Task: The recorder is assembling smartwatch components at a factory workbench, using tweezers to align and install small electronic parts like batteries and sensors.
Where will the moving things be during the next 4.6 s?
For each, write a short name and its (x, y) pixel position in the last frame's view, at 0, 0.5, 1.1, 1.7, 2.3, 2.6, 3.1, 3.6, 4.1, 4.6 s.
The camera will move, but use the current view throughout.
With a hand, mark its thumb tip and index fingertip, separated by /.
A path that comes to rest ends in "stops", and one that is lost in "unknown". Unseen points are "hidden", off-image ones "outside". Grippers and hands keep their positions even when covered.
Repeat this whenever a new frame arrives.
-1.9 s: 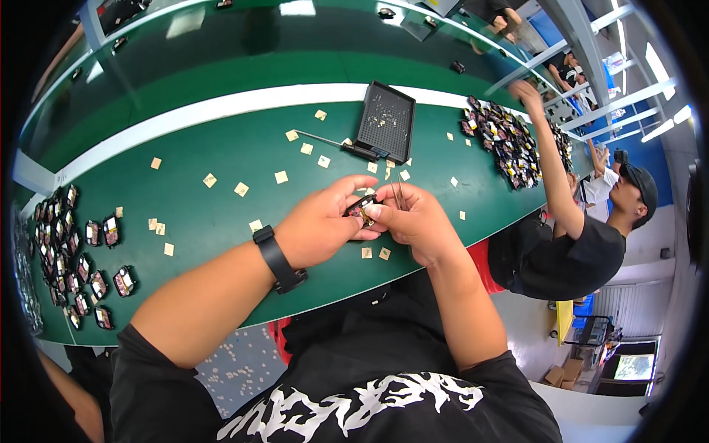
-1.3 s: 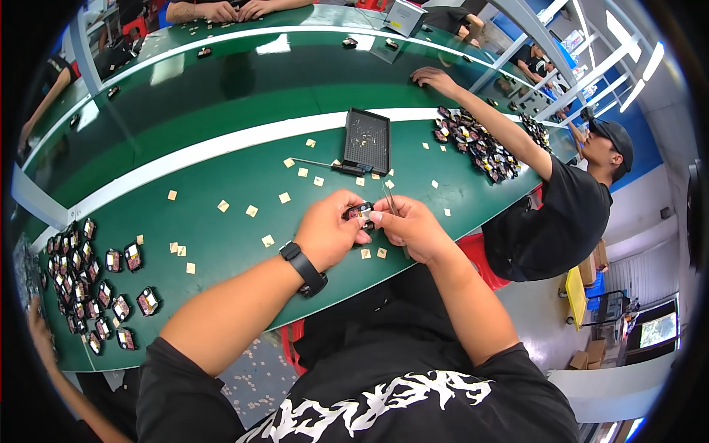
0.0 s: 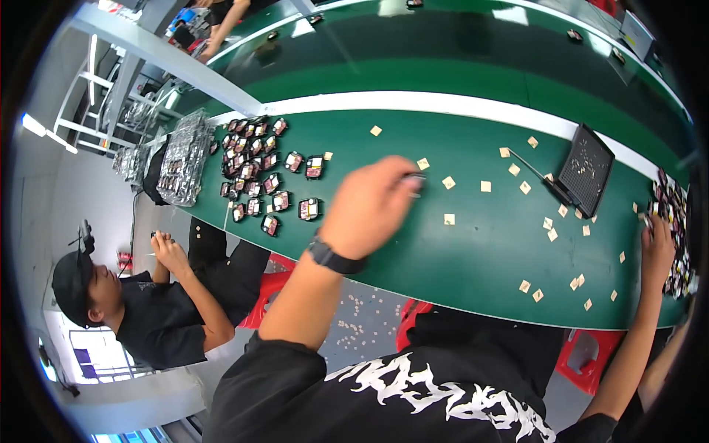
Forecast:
metal tweezers: (647, 220) (580, 295) (544, 241) (535, 232) (537, 236) (524, 238) (536, 204) (551, 224) (550, 217) (550, 216)
black smartwatch case with battery: (413, 182) (361, 182) (313, 183) stops
black smartwatch case with battery: hidden (590, 249) (510, 211) (505, 208) (514, 211) (512, 215) (507, 217) (514, 216) (517, 215) (515, 222)
left hand: (409, 187)/(410, 180) (365, 181)/(358, 161) (513, 223)/(525, 203) (504, 213)/(516, 193) (505, 204)/(521, 197) (505, 202)/(523, 196) (510, 220)/(526, 207) (510, 218)/(524, 198) (506, 227)/(526, 199) (511, 230)/(534, 206)
right hand: (651, 227)/(654, 214) (589, 276)/(593, 270) (543, 254)/(540, 253) (533, 239)/(528, 247) (521, 232)/(530, 236) (526, 235)/(535, 237) (523, 213)/(528, 199) (524, 220)/(526, 217) (522, 218)/(524, 215) (521, 222)/(539, 227)

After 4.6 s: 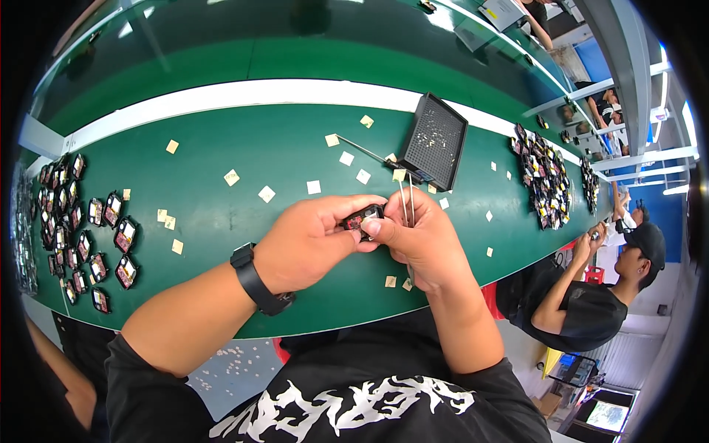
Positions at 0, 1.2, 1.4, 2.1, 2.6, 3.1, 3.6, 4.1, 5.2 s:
metal tweezers: (408, 206) hidden hidden (406, 285) (450, 275) (413, 252) (404, 256) (429, 236) (431, 227)
black smartwatch case with battery: (364, 220) (151, 228) (96, 246) (104, 242) stops
black smartwatch case with battery: hidden hidden hidden (401, 230) (394, 236) (380, 222) stops
left hand: (364, 235)/(385, 199) (159, 232)/(148, 209) (104, 243)/(93, 230) (396, 235)/(401, 219) (385, 247)/(393, 221) (378, 234)/(383, 208) (374, 235)/(386, 211) (378, 228)/(398, 210) (380, 228)/(394, 210)
right hand: (373, 221)/(396, 220) (536, 208)/(540, 200) (541, 205)/(545, 196) (418, 262)/(413, 247) (418, 266)/(430, 278) (406, 260)/(416, 251) (393, 254)/(408, 252) (415, 240)/(422, 230) (399, 233)/(401, 228)

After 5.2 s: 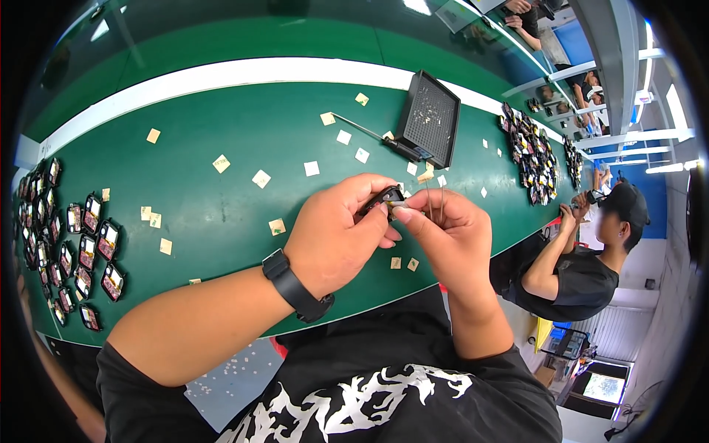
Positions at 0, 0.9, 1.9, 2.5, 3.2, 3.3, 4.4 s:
metal tweezers: (435, 204) (428, 192) (523, 188) hidden hidden hidden (448, 264)
black smartwatch case with battery: (382, 204) (385, 209) (373, 233) (364, 230) (371, 223) (370, 222) (381, 235)
left hand: (384, 208)/(396, 189) (388, 225)/(402, 192) (382, 241)/(392, 219) (377, 235)/(384, 223) (383, 224)/(389, 210) (382, 224)/(389, 210) (375, 235)/(396, 205)
right hand: (403, 212)/(404, 206) (400, 206)/(413, 198) (525, 195)/(529, 184) (526, 191)/(532, 184) (527, 191)/(531, 185) (527, 192)/(531, 185) (423, 252)/(432, 235)

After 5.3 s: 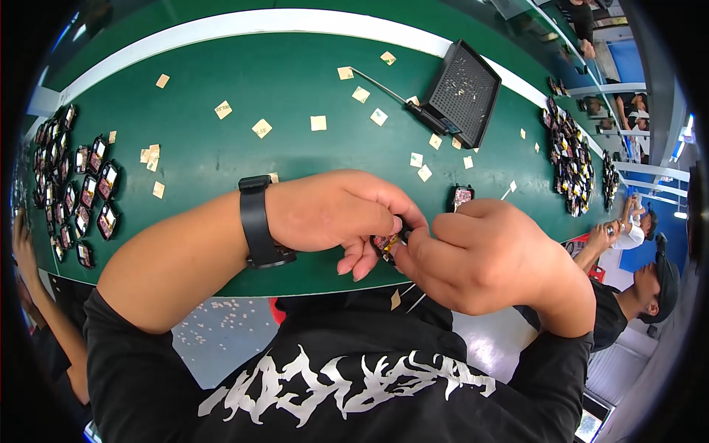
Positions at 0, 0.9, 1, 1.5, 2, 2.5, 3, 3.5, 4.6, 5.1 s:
metal tweezers: (417, 297) (491, 223) (486, 225) (477, 237) (466, 253) (485, 206) (461, 216) (435, 226) (471, 217) (464, 206)
black smartwatch case with battery: (390, 240) (367, 197) (313, 177) (101, 263) (101, 253) stops
black smartwatch case with battery: (462, 198) (462, 198) (462, 198) (469, 212) (451, 233) (426, 198) (416, 186) (422, 183) (415, 196) (418, 188)
left hand: (398, 225)/(419, 232) (357, 201)/(380, 188) (299, 190)/(324, 168) (103, 260)/(92, 248) (194, 241)/(173, 180) (424, 198)/(431, 175) (410, 187)/(416, 168) (406, 183)/(421, 163) (406, 197)/(416, 185) (406, 197)/(420, 179)
right hand: (427, 257)/(428, 250) (468, 237)/(502, 189) (459, 231)/(493, 185) (459, 215)/(479, 190) (433, 249)/(468, 209) (468, 225)/(469, 203) (453, 215)/(451, 241) (423, 224)/(440, 226) (434, 207)/(437, 208) (430, 196)/(426, 190)

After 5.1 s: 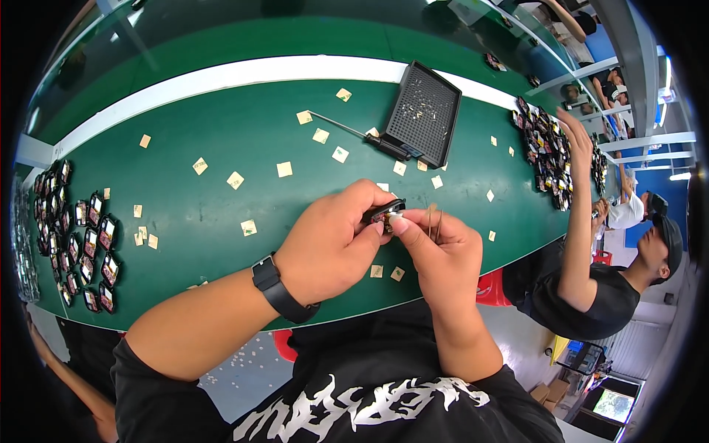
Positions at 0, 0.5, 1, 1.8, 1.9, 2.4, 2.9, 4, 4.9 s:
metal tweezers: (434, 225) (433, 218) hidden hidden hidden hidden hidden hidden (400, 209)
black smartwatch case with battery: (384, 215) (387, 220) (372, 211) (377, 209) (360, 217) (186, 283) (176, 309) (132, 275) (132, 275)
black smartwatch case with battery: hidden hidden hidden hidden hidden hidden hidden (446, 222) (375, 175)
left hand: (375, 225)/(387, 206) (379, 229)/(396, 207) (386, 215)/(384, 199) (381, 216)/(387, 195) (357, 225)/(370, 187) (184, 303)/(183, 243) (176, 328)/(168, 273) (404, 238)/(402, 201) (379, 181)/(380, 164)
right hand: (398, 221)/(396, 216) (397, 215)/(409, 206) (491, 204)/(478, 232) (537, 188)/(549, 181) (537, 185)/(547, 177) (538, 184)/(543, 177) (538, 189)/(544, 182) (455, 258)/(458, 249) (408, 212)/(405, 209)

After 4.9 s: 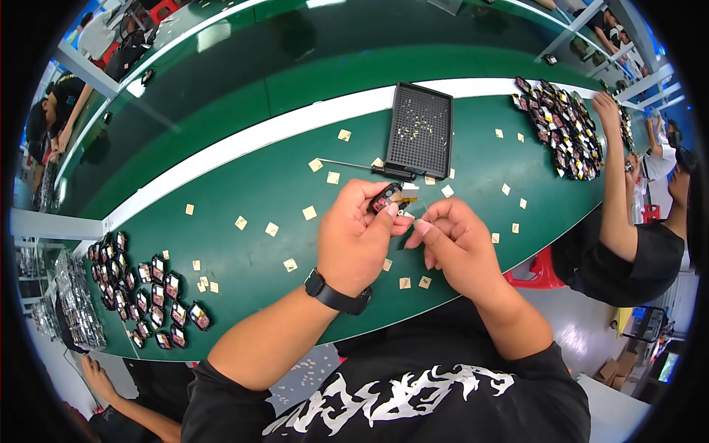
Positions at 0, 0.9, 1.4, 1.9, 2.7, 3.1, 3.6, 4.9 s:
metal tweezers: (417, 225) (424, 222) (445, 205) (453, 211) (452, 203) (469, 218) hidden hidden
black smartwatch case with battery: (388, 200) (400, 202) (404, 214) (411, 213) (414, 224) (424, 239) (424, 239) (200, 333)
left hand: (392, 205)/(390, 190) (399, 210)/(404, 190) (402, 217)/(408, 201) (406, 225)/(417, 204) (415, 230)/(430, 210) (411, 247)/(439, 222) (412, 245)/(438, 222) (203, 335)/(184, 321)
right hand: (423, 226)/(421, 223) (428, 219)/(436, 213) (422, 218)/(424, 209) (424, 220)/(426, 210) (423, 223)/(434, 210) (453, 233)/(451, 224) (554, 179)/(563, 205) (565, 180)/(566, 164)

